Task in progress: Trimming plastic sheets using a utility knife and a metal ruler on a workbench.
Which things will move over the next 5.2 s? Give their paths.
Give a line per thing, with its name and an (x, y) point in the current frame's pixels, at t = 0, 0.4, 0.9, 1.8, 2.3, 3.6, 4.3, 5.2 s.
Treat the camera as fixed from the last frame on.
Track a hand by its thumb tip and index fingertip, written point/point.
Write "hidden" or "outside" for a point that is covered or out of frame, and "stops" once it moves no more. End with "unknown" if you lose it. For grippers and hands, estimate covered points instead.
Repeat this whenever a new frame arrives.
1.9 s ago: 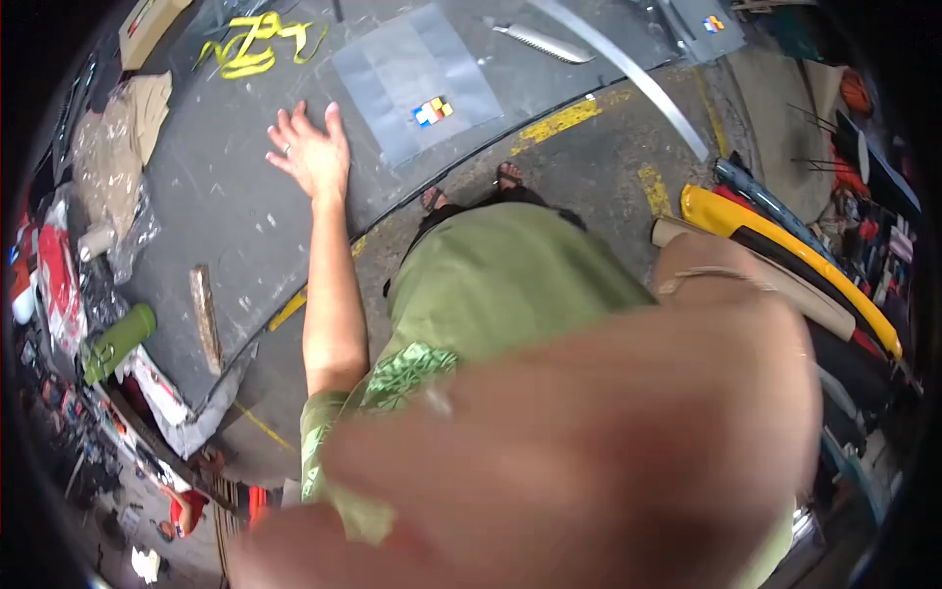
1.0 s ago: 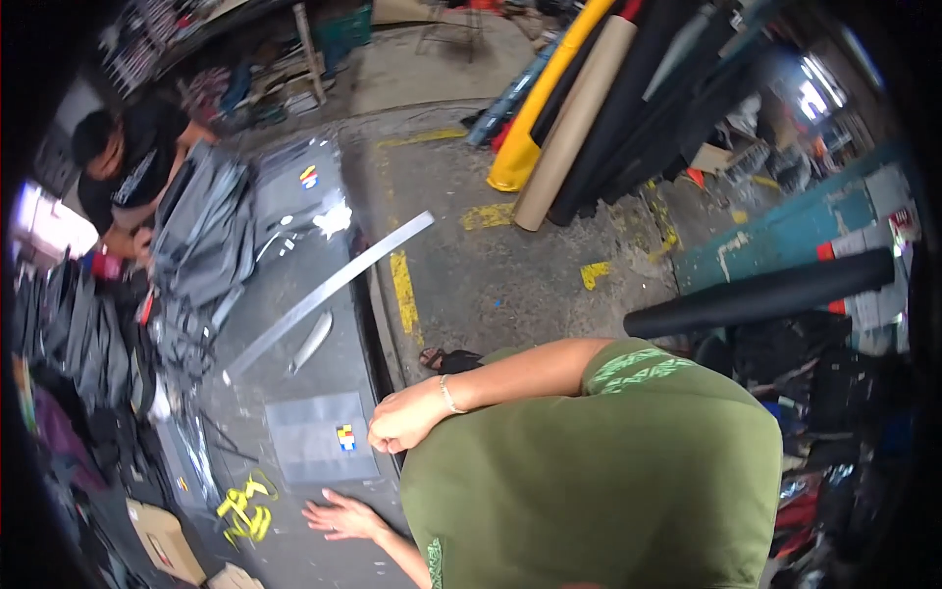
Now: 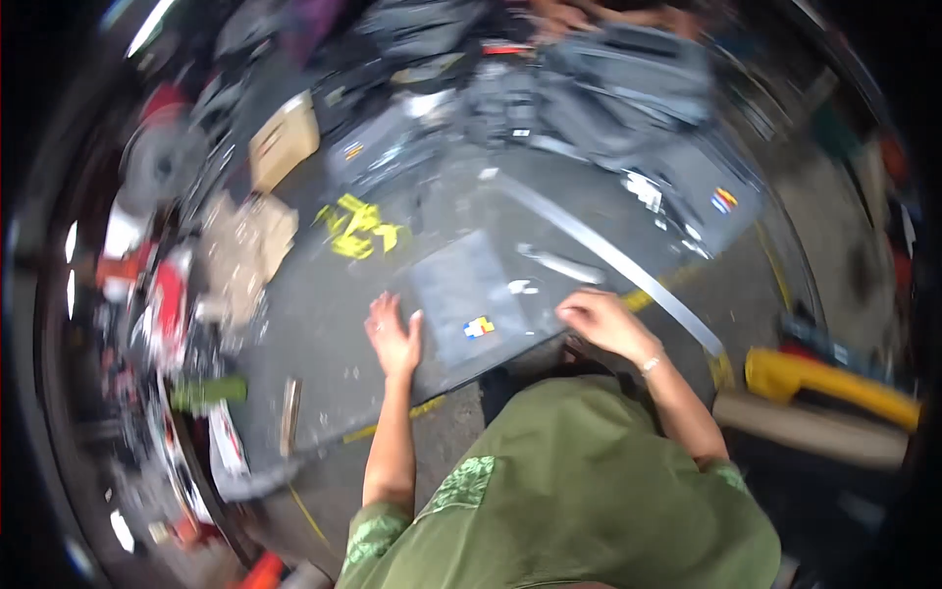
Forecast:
utility knife: (564, 265) (565, 267) (589, 231) (665, 274) (670, 301) (594, 339) (596, 332) (597, 317)
long metal ruler: (601, 247) (601, 247) (601, 247) (600, 239) (612, 227) (556, 291) stops
gray flag-patch panel with clear plastic sheet: (468, 299) (468, 299) (468, 299) (471, 294) (506, 277) stops
left hand: (423, 315)/(400, 298) (436, 307)/(410, 291) (438, 303)/(413, 287) (482, 297)/(465, 265) (525, 274)/(500, 240) (530, 269)/(500, 232) (532, 260)/(513, 224) (539, 269)/(512, 220)
right hand: (570, 315)/(569, 314) (592, 284)/(588, 256) (609, 249)/(605, 219) (663, 274)/(679, 279) (662, 294)/(672, 300) (585, 343)/(588, 321) (586, 341)/(586, 339) (583, 325)/(585, 335)

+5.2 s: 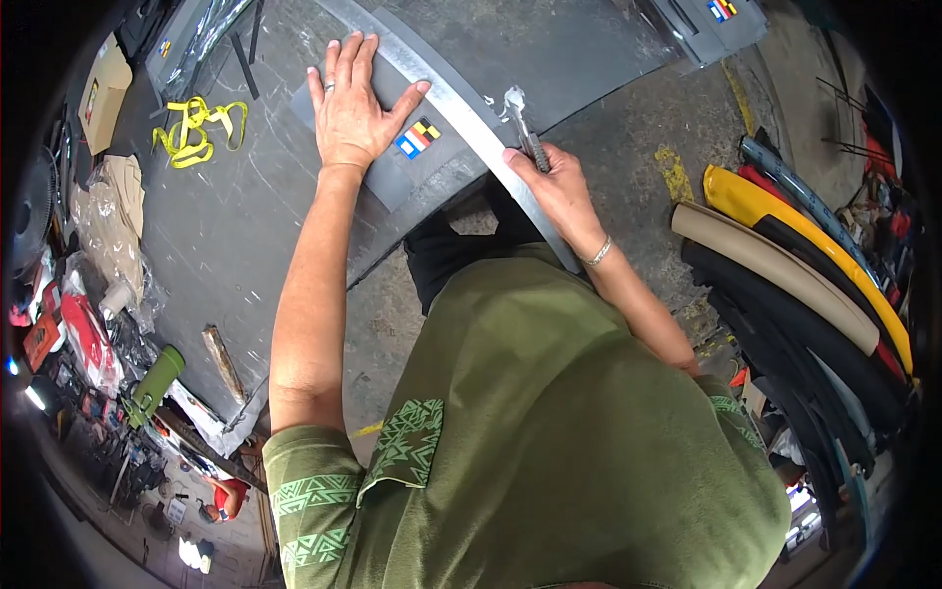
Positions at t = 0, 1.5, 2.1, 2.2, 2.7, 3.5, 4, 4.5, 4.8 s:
right hand: (512, 154)/(516, 164) (507, 150)/(518, 166) (509, 151)/(515, 162) (510, 152)/(513, 159) (511, 152)/(516, 159) (514, 154)/(531, 172) (516, 157)/(525, 173) (517, 160)/(528, 175) (517, 160)/(533, 179)

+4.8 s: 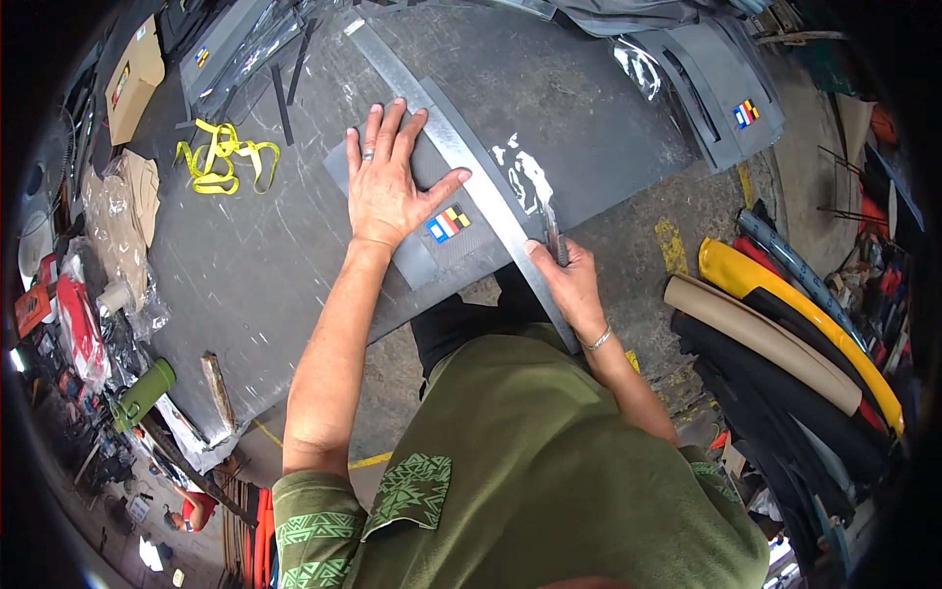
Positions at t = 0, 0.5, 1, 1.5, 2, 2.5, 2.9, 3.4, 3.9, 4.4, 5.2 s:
utility knife: (555, 240) (555, 240) (554, 236) (547, 223) (548, 221) (562, 204) (470, 133) (471, 132) (469, 130) (477, 140) (527, 215)
long metal ruler: (478, 183) (477, 182) (477, 179) (480, 183) (490, 188) (498, 198) (508, 218) stops
right hand: (533, 246)/(546, 265) (534, 246)/(546, 266) (532, 243)/(545, 263) (530, 233)/(535, 241) (530, 233)/(530, 233) (557, 222)/(569, 181) (484, 154)/(473, 104) (485, 153)/(470, 103) (488, 152)/(470, 104) (498, 166)/(476, 118) (547, 246)/(531, 194)

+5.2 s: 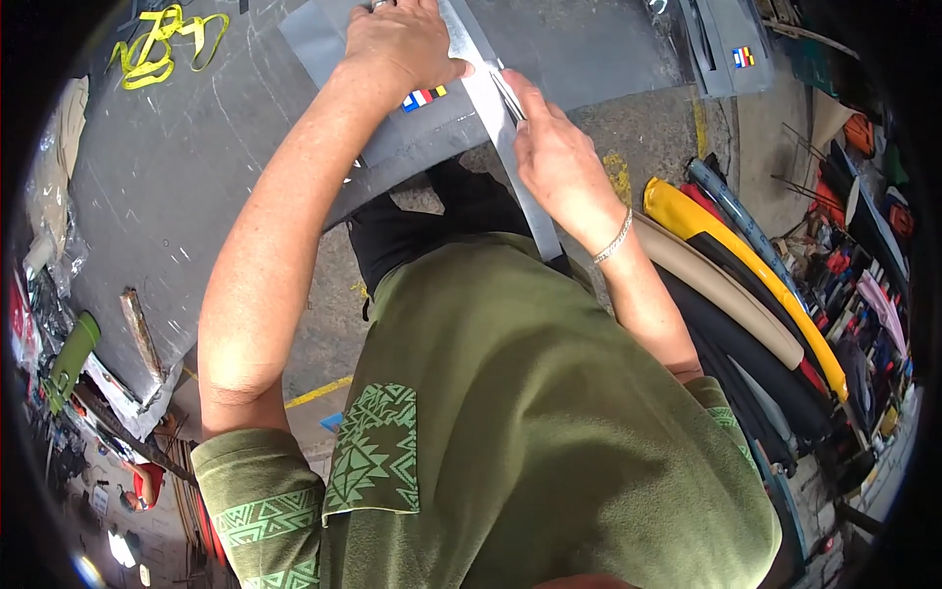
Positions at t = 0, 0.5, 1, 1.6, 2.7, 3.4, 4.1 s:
utility knife: (509, 97) (611, 113) (559, 32) (489, 40) (479, 51) (487, 60) outside
long metal ruler: (484, 97) (483, 91) (478, 96) (484, 99) (483, 107) (490, 110) (453, 62)
right hand: (528, 132)/(518, 76) (617, 142)/(619, 90) outside outside outside outside outside

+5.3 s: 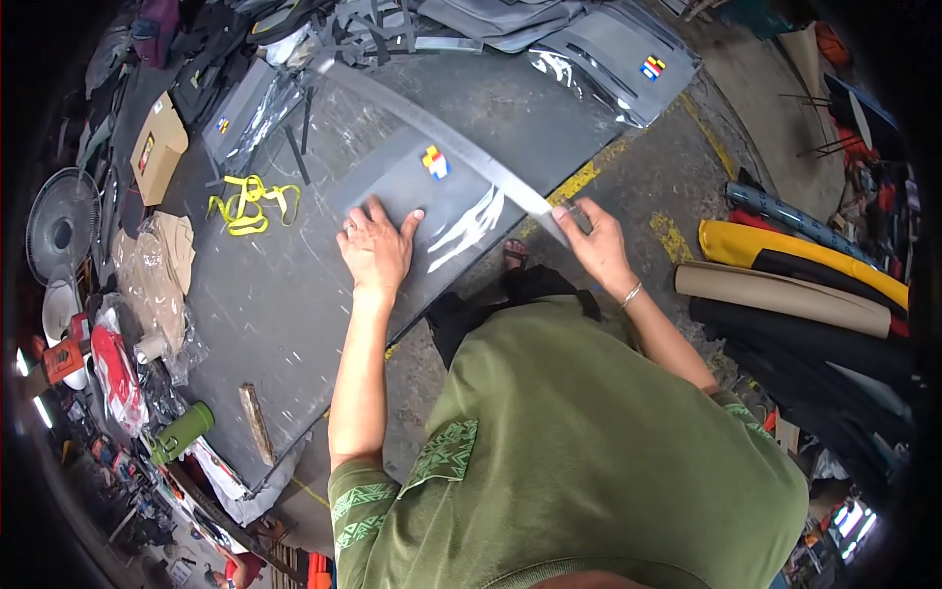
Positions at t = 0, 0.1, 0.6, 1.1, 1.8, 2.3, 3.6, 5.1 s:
utility knife: (578, 218) (588, 208) (583, 218) (551, 240) (532, 252) (531, 240) (526, 234) (527, 228)
long metal ruler: (468, 152) (482, 136) (495, 154) (454, 186) (451, 214) stops
gray flag-patch panel with clear plastic sheet: (412, 191) (415, 174) (438, 162) (444, 154) (452, 157) stops
left hand: (423, 214)/(379, 203) (430, 226)/(392, 218) (454, 221)/(411, 185) (411, 204)/(372, 182) (413, 199)/(386, 175) (416, 199)/(389, 174) (433, 205)/(386, 174) unknown
right hand: (560, 213)/(574, 214) (571, 207)/(584, 211) (567, 220)/(579, 232) (531, 244)/(548, 251) (515, 253)/(524, 244) (516, 249)/(519, 251) (506, 247)/(517, 249) (503, 246)/(518, 251)

